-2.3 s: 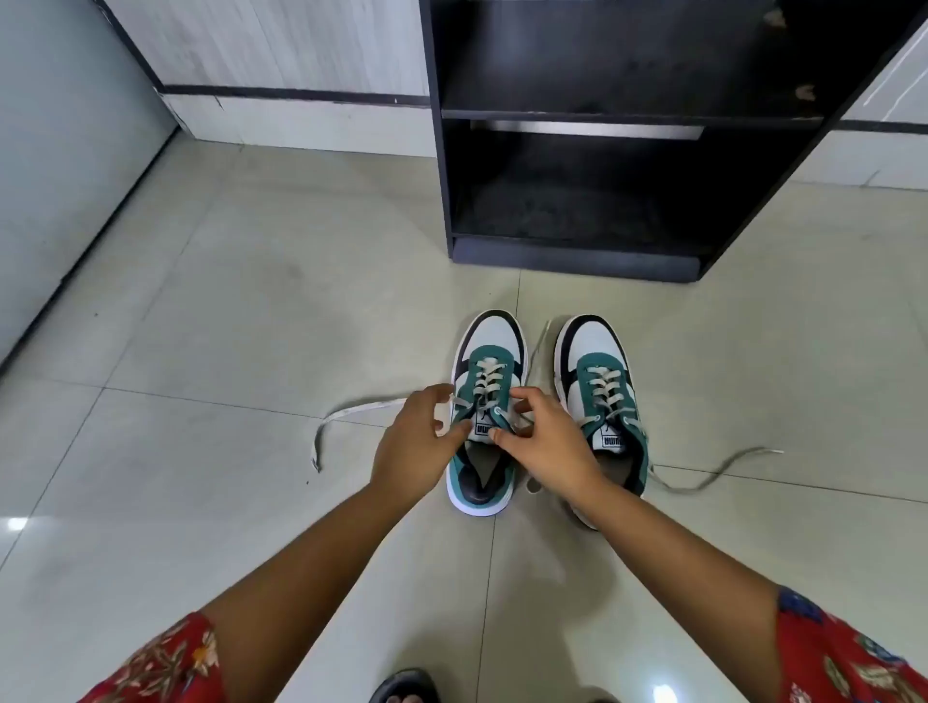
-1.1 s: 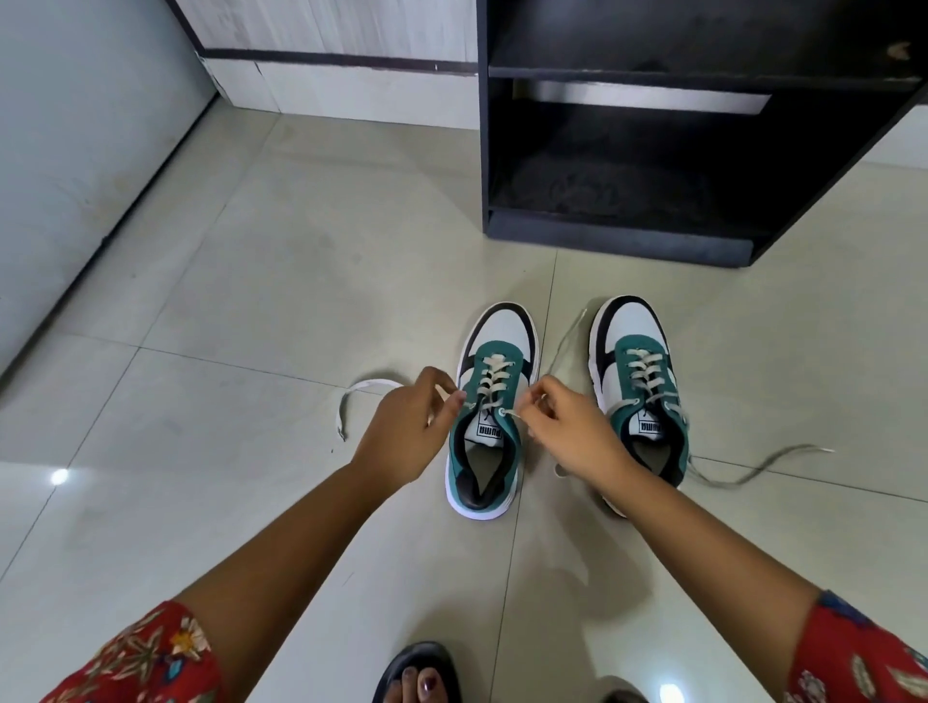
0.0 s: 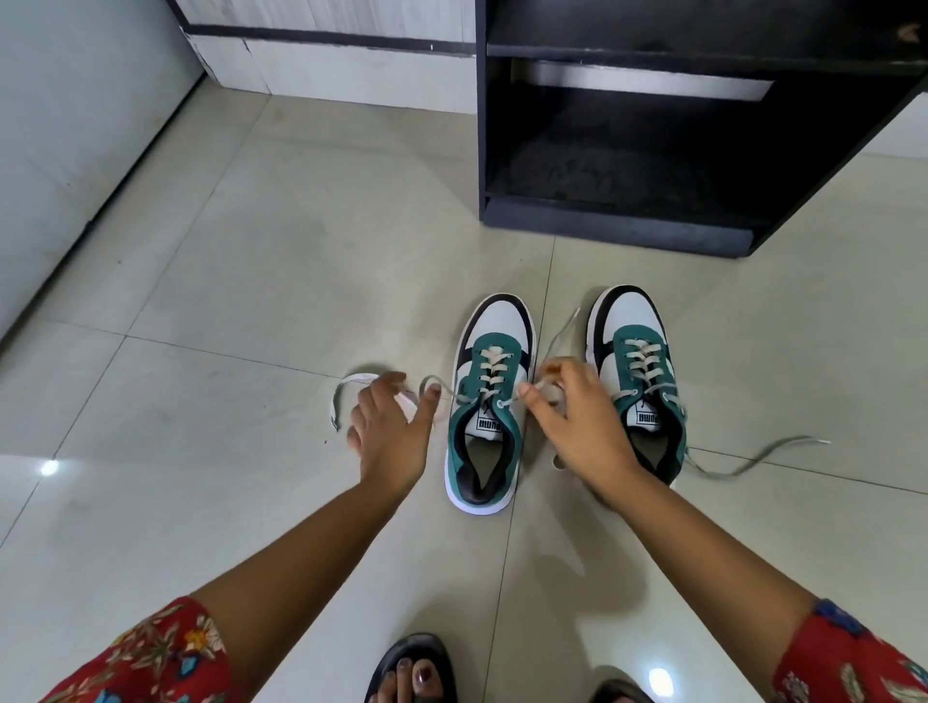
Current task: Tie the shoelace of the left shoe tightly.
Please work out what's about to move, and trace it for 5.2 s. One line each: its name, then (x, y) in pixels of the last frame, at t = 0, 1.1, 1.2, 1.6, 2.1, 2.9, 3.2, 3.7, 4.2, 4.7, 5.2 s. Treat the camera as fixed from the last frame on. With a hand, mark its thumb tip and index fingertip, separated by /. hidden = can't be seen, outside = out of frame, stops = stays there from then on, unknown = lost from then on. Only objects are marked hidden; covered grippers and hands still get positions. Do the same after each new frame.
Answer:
left hand: (432, 381)/(411, 383) (449, 379)/(464, 392) (446, 382)/(461, 390) (464, 340)/(487, 344) (461, 325)/(474, 347) (439, 322)/(403, 362) (387, 362)/(381, 373) (454, 395)/(460, 390) (455, 392)/(465, 379) (453, 396)/(455, 397) (438, 399)/(443, 407)
right hand: (524, 382)/(534, 382) (517, 394)/(519, 388) (521, 393)/(525, 388) (498, 328)/(476, 345) (499, 366)/(494, 372) (606, 303)/(594, 311) (577, 355)/(597, 354) (489, 418)/(509, 416) (495, 414)/(508, 395) (503, 391)/(524, 421) (516, 401)/(521, 423)

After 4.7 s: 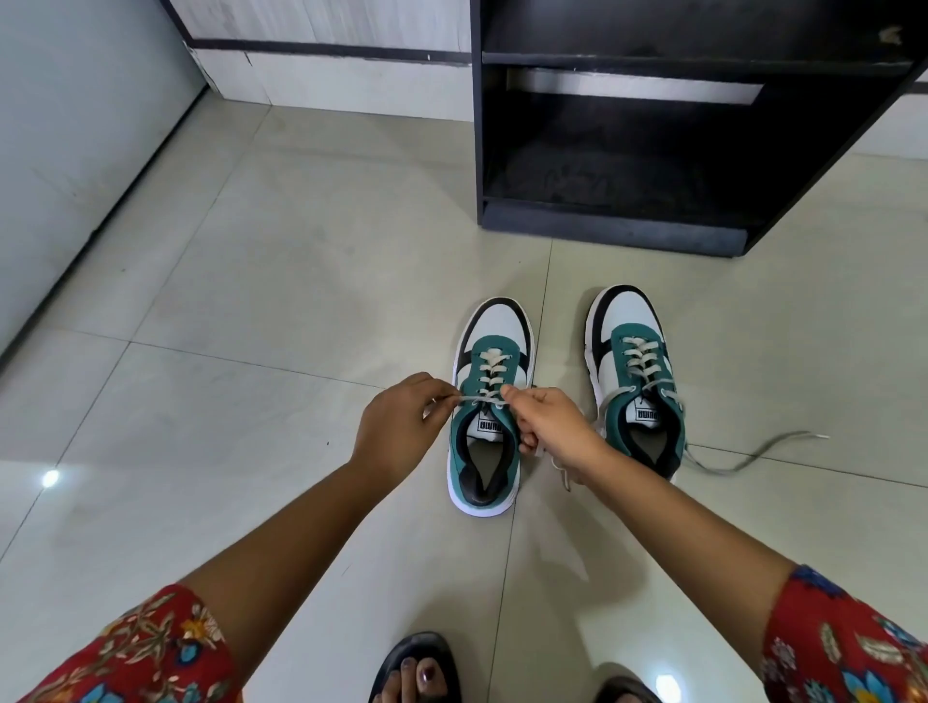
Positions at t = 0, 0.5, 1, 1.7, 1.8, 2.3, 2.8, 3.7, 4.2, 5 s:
left hand: (453, 394)/(456, 395) (438, 397)/(444, 405) (429, 371)/(459, 394) (470, 361)/(496, 362) (482, 370)/(508, 369) (483, 376)/(489, 377) (487, 389)/(480, 381) (465, 355)/(465, 379) (444, 355)/(430, 394) (424, 372)/(426, 402)
right hand: (502, 388)/(524, 417) (515, 398)/(520, 419) (525, 378)/(516, 399) (513, 378)/(491, 359) (509, 379)/(505, 367) (498, 390)/(497, 376) (496, 370)/(491, 378) (501, 387)/(502, 390) (532, 395)/(534, 408) (536, 420)/(539, 415)

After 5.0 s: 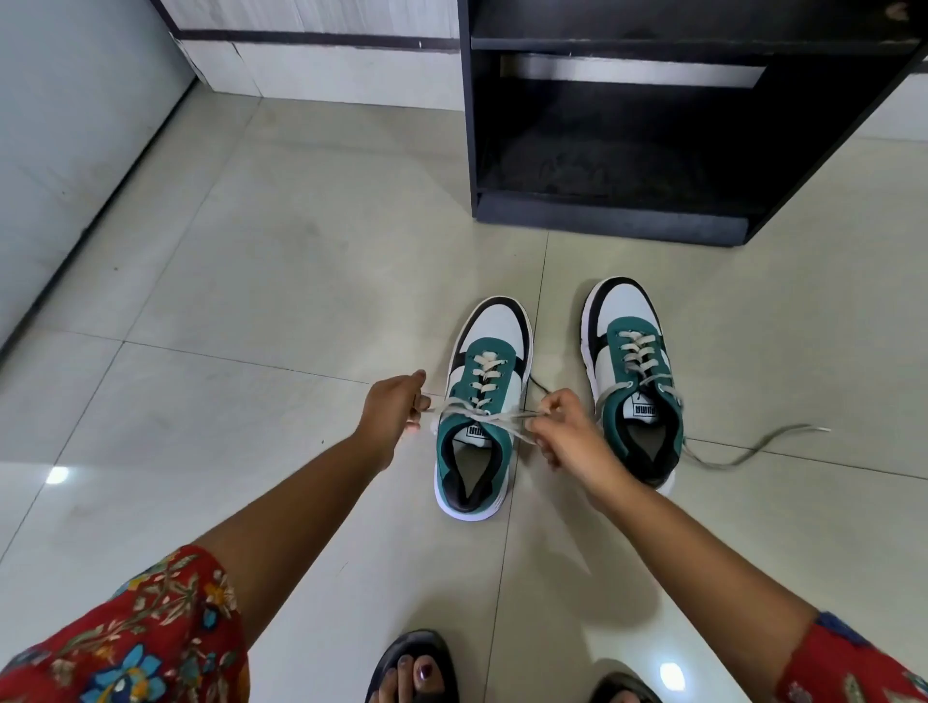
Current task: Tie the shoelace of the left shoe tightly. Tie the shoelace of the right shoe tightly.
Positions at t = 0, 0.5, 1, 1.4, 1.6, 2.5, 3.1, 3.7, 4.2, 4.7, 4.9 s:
teal, white and black sneaker: (483, 407) (469, 394) (478, 388) stops
teal, white and black sneaker: (632, 384) (632, 384) (646, 394) (638, 396) (643, 395) (638, 397) (642, 397) (644, 396) (649, 402) stops
left hand: (419, 370)/(420, 401) (429, 362)/(437, 374) (592, 386)/(602, 365) (620, 395)/(619, 393) (619, 381)/(618, 376) (596, 373)/(583, 372) (601, 370)/(588, 395) (634, 363)/(647, 367) (630, 357)/(640, 379) (657, 351)/(653, 349) (639, 345)/(637, 370)
right hand: (532, 418)/(535, 413) (492, 401)/(499, 374) (705, 392)/(693, 378) (670, 430)/(673, 401) (668, 408)/(671, 404) (702, 411)/(706, 430) (714, 409)/(699, 434) (688, 390)/(688, 386) (688, 368)/(662, 363) (677, 376)/(674, 376) (668, 394)/(652, 386)

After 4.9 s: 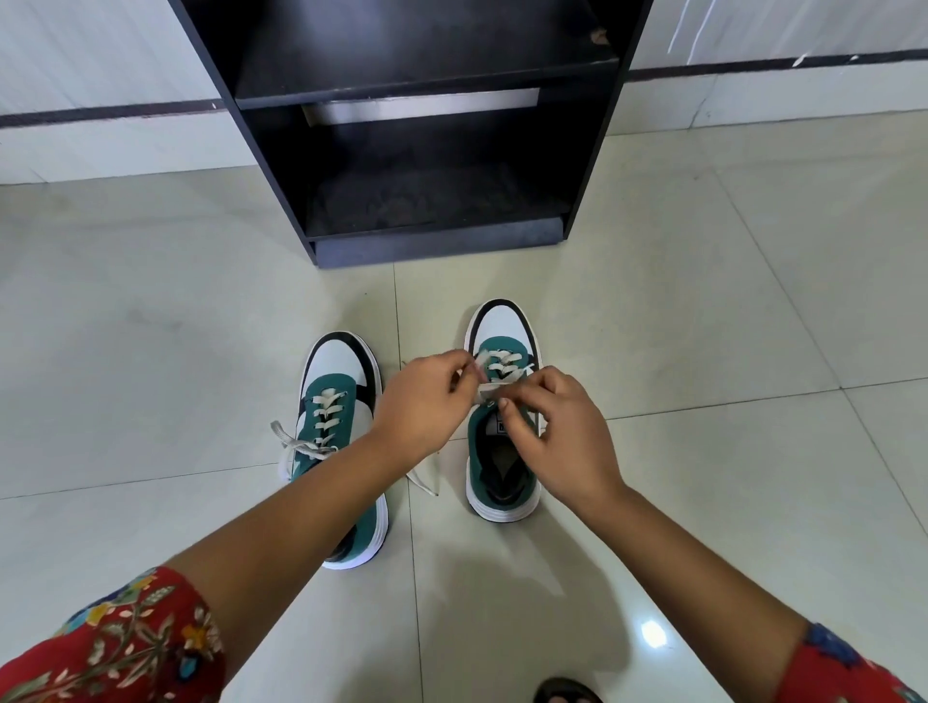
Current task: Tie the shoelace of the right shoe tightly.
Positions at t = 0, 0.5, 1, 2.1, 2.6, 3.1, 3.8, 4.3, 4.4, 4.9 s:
left hand: (473, 360)/(480, 383) (474, 368)/(476, 411) (434, 347)/(409, 373) (470, 398)/(473, 399) (455, 395)/(452, 418) (454, 381)/(455, 397) (474, 389)/(489, 385) (500, 397)/(510, 387) (500, 400)/(501, 392) (490, 388)/(480, 384)
right hand: (505, 400)/(494, 395) (488, 403)/(483, 397) (594, 371)/(622, 388) (528, 392)/(541, 417) (538, 388)/(554, 418) (544, 385)/(554, 413) (505, 388)/(512, 382) (487, 392)/(496, 329) (488, 395)/(487, 339) (516, 372)/(513, 383)

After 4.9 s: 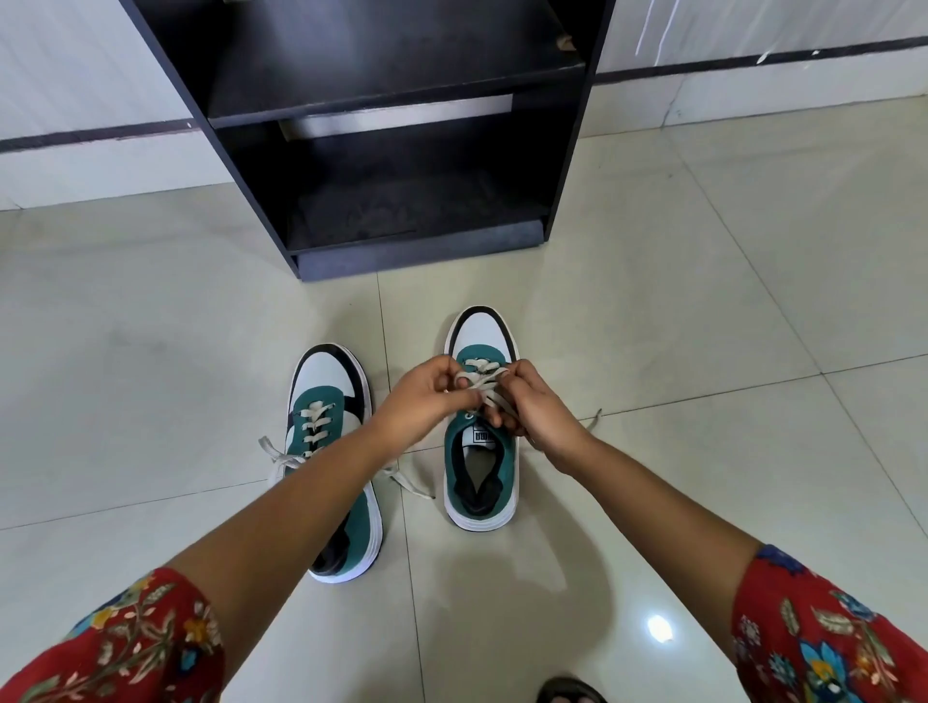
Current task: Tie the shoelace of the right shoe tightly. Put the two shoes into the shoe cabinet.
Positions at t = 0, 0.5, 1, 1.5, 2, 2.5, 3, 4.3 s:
teal, white and black sneaker: (328, 459) (328, 459) (328, 459) (328, 459) (328, 459) (328, 459) (328, 459) outside
teal, white and black sneaker: (480, 417) (479, 417) (480, 418) (479, 417) (476, 415) (478, 415) (474, 422) outside
left hand: (476, 392)/(466, 388) (461, 396)/(474, 393) (468, 405)/(461, 403) (436, 361)/(426, 385) (474, 398)/(436, 411) (450, 398)/(428, 412) (390, 420)/(387, 404) unknown
right hand: (501, 375)/(498, 386) (495, 383)/(486, 376) (484, 404)/(498, 392) (531, 391)/(531, 399) (520, 399)/(526, 412) (535, 414)/(538, 428) (540, 409)/(544, 397) (476, 135)/(554, 75)

